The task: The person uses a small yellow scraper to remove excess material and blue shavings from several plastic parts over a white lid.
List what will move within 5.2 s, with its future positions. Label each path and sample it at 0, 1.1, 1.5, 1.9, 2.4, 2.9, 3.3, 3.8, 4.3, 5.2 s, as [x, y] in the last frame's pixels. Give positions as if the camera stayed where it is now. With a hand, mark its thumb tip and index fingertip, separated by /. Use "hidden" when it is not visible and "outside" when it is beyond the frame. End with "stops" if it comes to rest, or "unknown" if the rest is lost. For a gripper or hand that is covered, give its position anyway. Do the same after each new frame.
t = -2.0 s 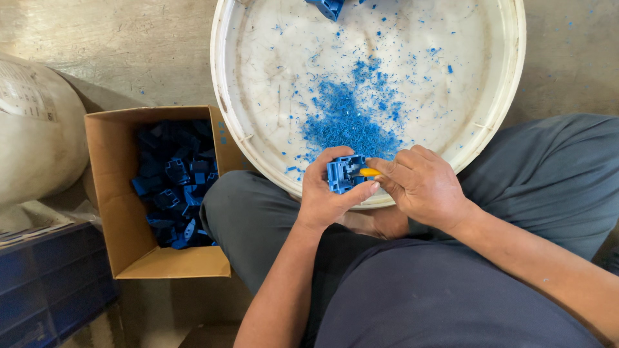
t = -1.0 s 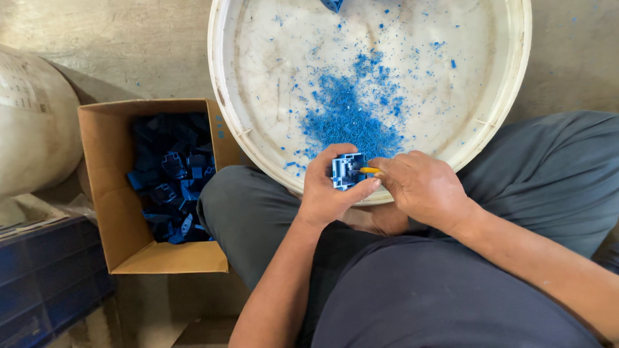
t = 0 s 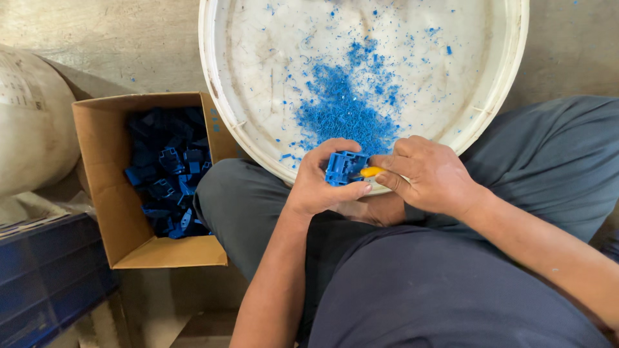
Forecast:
yellow utility knife: [371, 172] [365, 171] [364, 169] [366, 170] [370, 172] [381, 164] [395, 155] [424, 143] [415, 119] [421, 135]
blue plastic part: [346, 168] [344, 166] [343, 168] [347, 170] [356, 165] [367, 163] [360, 157] [330, 172] [381, 146] [384, 151]
left hand: [367, 189]/[359, 153] [369, 184]/[358, 154] [369, 183]/[356, 153] [372, 191]/[359, 154] [381, 189]/[369, 147] [392, 192]/[380, 146] [393, 189]/[368, 133] [351, 183]/[321, 147] [394, 170]/[372, 145] [396, 184]/[388, 167]
right hand: [378, 178]/[374, 163] [373, 179]/[368, 163] [371, 177]/[367, 162] [376, 176]/[371, 169] [384, 179]/[377, 170] [393, 171]/[384, 161] [408, 160]/[395, 155] [419, 154]/[406, 152] [400, 137]/[385, 126] [400, 146]/[403, 126]

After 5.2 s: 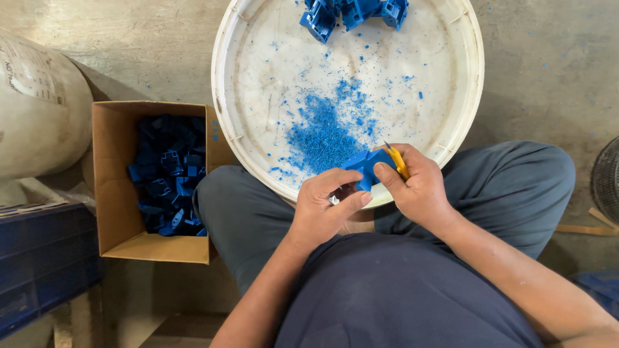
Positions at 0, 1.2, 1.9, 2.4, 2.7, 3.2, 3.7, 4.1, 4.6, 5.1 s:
yellow utility knife: [398, 160] [393, 151] [448, 142] hidden hidden hidden hidden hidden [455, 104] [416, 26]
blue plastic part: [364, 170] [371, 181] [172, 170] hidden hidden hidden hidden hidden hidden hidden
left hand: [369, 198]/[365, 183] [388, 214]/[371, 165] [181, 186]/[111, 169] [69, 225]/outside [39, 219]/outside [26, 210]/outside [40, 211]/outside [85, 201]/[52, 180] [300, 200]/[293, 185] [332, 113]/[327, 107]
right hand: [378, 168]/[383, 152] [378, 172]/[372, 173] [435, 156]/[427, 149] [436, 151]/[435, 141] [437, 148]/[437, 139] [435, 148]/[434, 140] [436, 145]/[436, 136] [451, 142]/[450, 135] [432, 114]/[428, 108] [396, 50]/[410, 13]

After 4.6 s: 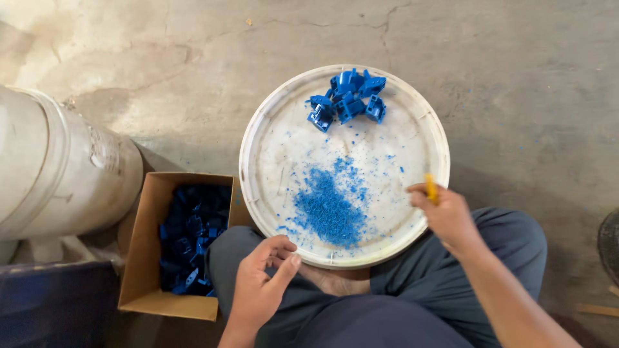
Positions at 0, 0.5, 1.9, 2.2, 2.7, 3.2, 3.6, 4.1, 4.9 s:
yellow utility knife: [430, 189] [396, 130] [361, 188] [358, 186] [354, 191] [357, 194] [357, 196] stops
blue plastic part: [375, 108] [375, 108] [328, 189] [318, 193] [314, 194] [317, 196] stops
left hand: [298, 258]/[294, 245] [330, 189]/[326, 184] [341, 190]/[352, 181] [335, 177]/[343, 174] [332, 175]/[336, 171] [335, 177]/[338, 171] [335, 179]/[338, 172] [334, 181]/[338, 177] [334, 182]/[336, 178]
right hand: [413, 195]/[410, 190] [382, 146]/[392, 121] [366, 191]/[359, 181] [361, 188]/[355, 182] [333, 225]/[354, 192] [337, 228]/[359, 195] [337, 231]/[364, 206] stops

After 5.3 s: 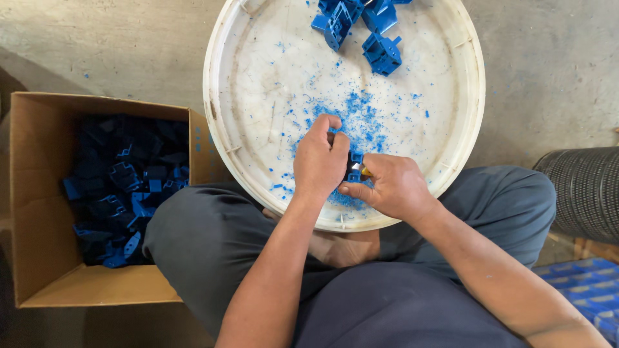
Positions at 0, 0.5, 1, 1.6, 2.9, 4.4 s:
yellow utility knife: [366, 171] [361, 181] [377, 154] [371, 153] [368, 154] hidden
blue plastic part: [353, 167] [348, 163] [347, 157] [349, 161] [347, 155] [348, 152]
left hand: [341, 134]/[339, 125] [333, 135]/[332, 127] [333, 126]/[342, 144] [337, 131]/[343, 143] [331, 129]/[332, 155] [333, 129]/[332, 152]
right hand: [340, 192]/[364, 177] [337, 188]/[371, 188] [357, 168]/[367, 155] [345, 176]/[368, 160] [344, 171]/[373, 160] [339, 176]/[357, 184]

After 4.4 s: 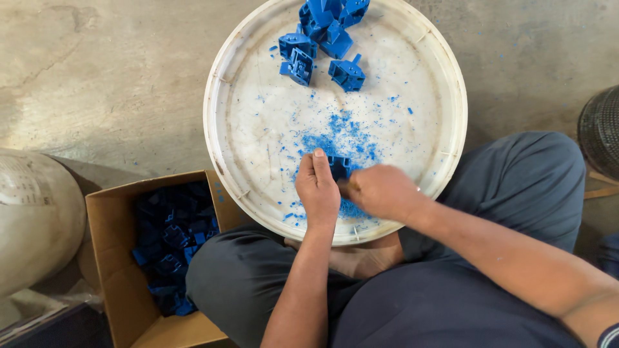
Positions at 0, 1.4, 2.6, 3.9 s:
blue plastic part: [339, 168] [335, 171] [337, 182] [337, 180]
left hand: [318, 152]/[325, 172] [325, 171]/[327, 164] [323, 150]/[330, 169] [324, 153]/[330, 170]
right hand: [338, 191]/[360, 193] [336, 189]/[367, 186] [335, 214]/[360, 176] [333, 211]/[357, 180]

